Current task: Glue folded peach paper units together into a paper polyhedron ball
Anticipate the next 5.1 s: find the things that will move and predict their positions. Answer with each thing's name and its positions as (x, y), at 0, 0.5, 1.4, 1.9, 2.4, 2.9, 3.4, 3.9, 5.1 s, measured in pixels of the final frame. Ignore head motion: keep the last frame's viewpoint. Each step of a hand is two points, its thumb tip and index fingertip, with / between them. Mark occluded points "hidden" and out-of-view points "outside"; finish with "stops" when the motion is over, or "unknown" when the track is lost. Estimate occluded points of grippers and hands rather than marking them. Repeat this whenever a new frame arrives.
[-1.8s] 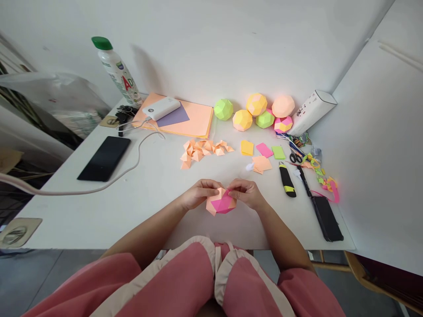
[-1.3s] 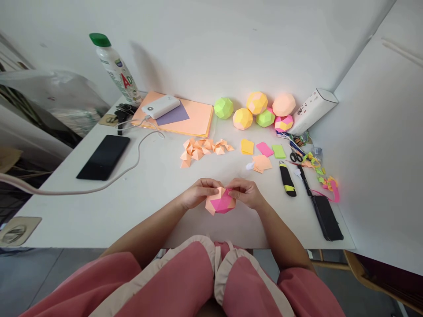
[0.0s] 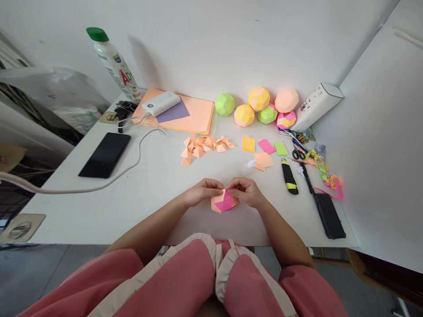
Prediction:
pink and peach partial paper ball: (224, 202) (225, 201) (221, 200) (222, 200) (226, 189) (226, 192) (222, 197) (212, 214) (176, 147)
small glue bottle: (251, 165) (251, 165) (251, 165) (251, 165) (251, 165) (251, 165) (251, 165) (251, 165) (265, 164)
pile of folded peach paper units: (205, 146) (205, 146) (205, 146) (205, 146) (205, 146) (205, 146) (205, 146) (196, 148) (233, 187)
left hand: (224, 192)/(224, 195) (224, 192)/(223, 196) (224, 187)/(221, 195) (225, 190)/(222, 195) (224, 184)/(224, 170) (225, 190)/(223, 192) (218, 193)/(213, 195) (204, 207)/(204, 202) (174, 142)/(168, 146)
right hand: (229, 190)/(228, 191) (229, 190)/(229, 190) (226, 194)/(228, 196) (227, 192)/(228, 194) (229, 185)/(231, 189) (231, 182)/(231, 192) (237, 179)/(236, 186) (191, 140)/(204, 130) (259, 160)/(268, 156)

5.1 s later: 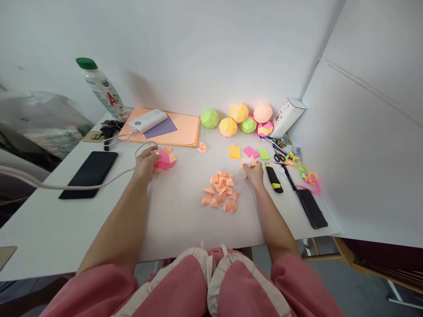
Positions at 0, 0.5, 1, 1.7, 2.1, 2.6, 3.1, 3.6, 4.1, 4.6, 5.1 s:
pink and peach partial paper ball: (165, 159) (183, 162) (200, 164) (211, 177) (215, 209) (212, 211) stops
small glue bottle: (250, 166) (249, 171) (250, 172) (245, 197) (239, 194) (234, 200) (231, 204) (229, 204) (229, 200) (229, 204) (230, 195)
right hand: (244, 164)/(252, 160) (249, 171)/(247, 167) (251, 172)/(247, 168) (249, 204)/(237, 198) (244, 196)/(241, 189) (241, 203)/(237, 197) (238, 205)/(233, 201) (236, 205)/(231, 201) (235, 206)/(233, 198) (236, 211)/(233, 202) (235, 202)/(232, 192)

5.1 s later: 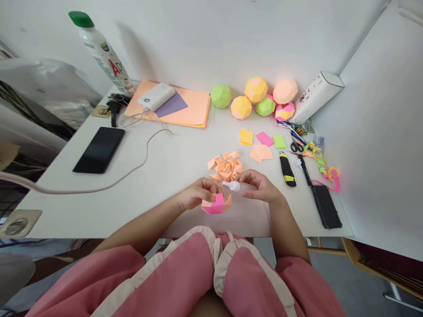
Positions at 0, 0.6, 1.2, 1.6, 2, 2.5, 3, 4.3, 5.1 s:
pink and peach partial paper ball: (216, 204) (217, 203) (217, 205) (218, 204) (217, 204) (221, 200) (219, 192) (219, 202) (219, 202)
small glue bottle: (237, 187) (260, 164) (264, 163) stops
folded peach paper unit: hidden (244, 184) (244, 184) (244, 184) (245, 189) (233, 182) (232, 179) (228, 189) (227, 193)
left hand: (214, 201)/(207, 199) (214, 200)/(206, 198) (215, 201)/(206, 199) (217, 201)/(207, 199) (217, 200)/(208, 199) (217, 197)/(212, 198) (215, 189)/(210, 193) (221, 199)/(214, 198) (219, 199)/(210, 195)
right hand: (242, 194)/(240, 183) (251, 167)/(258, 162) (253, 164)/(264, 157) (248, 173)/(245, 175) (248, 177)/(246, 183) (236, 180)/(240, 183) (235, 181)/(231, 181) (229, 188)/(229, 184) (229, 192)/(227, 187)

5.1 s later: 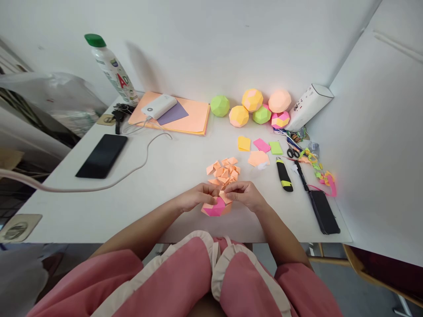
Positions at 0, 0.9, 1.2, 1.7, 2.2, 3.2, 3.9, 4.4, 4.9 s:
pink and peach partial paper ball: (216, 206) (216, 206) (215, 207) (214, 210) (215, 210) (221, 186) (218, 180) stops
left hand: (217, 203)/(208, 199) (216, 201)/(208, 198) (216, 202)/(207, 199) (215, 205)/(208, 203) (218, 203)/(209, 204) (213, 175)/(220, 171) (220, 183)/(224, 180) stops
right hand: (226, 196)/(225, 191) (225, 198)/(223, 194) (223, 199)/(223, 195) (222, 202)/(220, 199) (223, 202)/(222, 199) (232, 187)/(236, 184) (227, 185)/(232, 184) (225, 186)/(228, 186) (225, 187)/(228, 185)

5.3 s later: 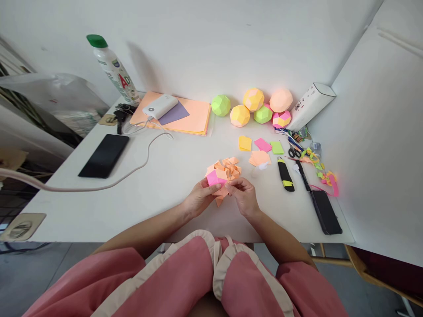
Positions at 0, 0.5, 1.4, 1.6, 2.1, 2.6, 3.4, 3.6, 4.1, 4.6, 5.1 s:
pink and peach partial paper ball: (217, 180) (219, 178) (209, 175) (208, 175) (209, 177) (218, 189) (219, 191) (218, 192) (217, 191) (216, 190) (214, 179)
folded peach paper unit: (219, 202) (219, 202) (219, 202) (221, 201) (239, 193) (235, 187) (233, 194) (231, 195) (227, 194) (229, 193) (230, 189)
left hand: (223, 184)/(226, 179) (225, 190)/(227, 185) (213, 178)/(214, 177) (211, 178)/(212, 177) (214, 183)/(214, 182) (219, 192)/(223, 189) (220, 196)/(225, 191) (220, 197)/(225, 192) (220, 198)/(224, 192) (219, 198)/(223, 192) (218, 182)/(221, 179)
right hand: (227, 186)/(231, 186) (230, 183)/(234, 184) (227, 188)/(226, 186) (227, 204)/(217, 200) (232, 193)/(230, 194) (233, 189)/(234, 190) (229, 196)/(229, 196) (226, 198)/(226, 198) (225, 196)/(225, 199) (223, 193)/(224, 197) (226, 191)/(230, 192)

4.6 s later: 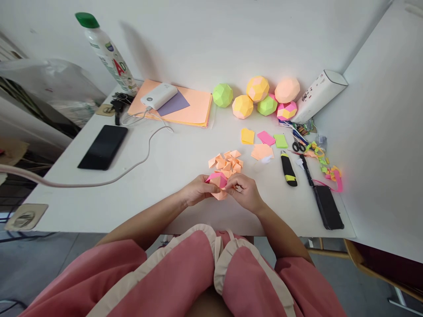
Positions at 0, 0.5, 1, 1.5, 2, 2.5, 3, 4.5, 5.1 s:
pink and peach partial paper ball: (217, 184) (215, 172) (216, 174) (216, 173) (208, 168) (208, 168) (210, 170) (208, 168) (207, 167)
small glue bottle: (266, 161) (266, 161) (266, 161) (266, 161) (266, 161) (266, 161) (264, 162) (236, 179) (236, 181)
folded peach paper unit: (231, 188) (232, 184) (233, 182) (236, 181) (226, 191) (227, 195) stops
left hand: (220, 192)/(225, 186) (219, 176)/(223, 173) (220, 179)/(222, 177) (219, 177)/(223, 173) (211, 171)/(215, 168) (211, 172)/(216, 170) (212, 173)/(217, 168) (212, 170)/(214, 170) (211, 170)/(214, 170)
right hand: (225, 187)/(226, 191) (228, 185)/(232, 186) (228, 182)/(233, 182) (236, 178)/(241, 180) (227, 188)/(226, 192) (230, 199)/(234, 196) (256, 168)/(270, 153) (237, 182)/(232, 172) (235, 188)/(235, 178)

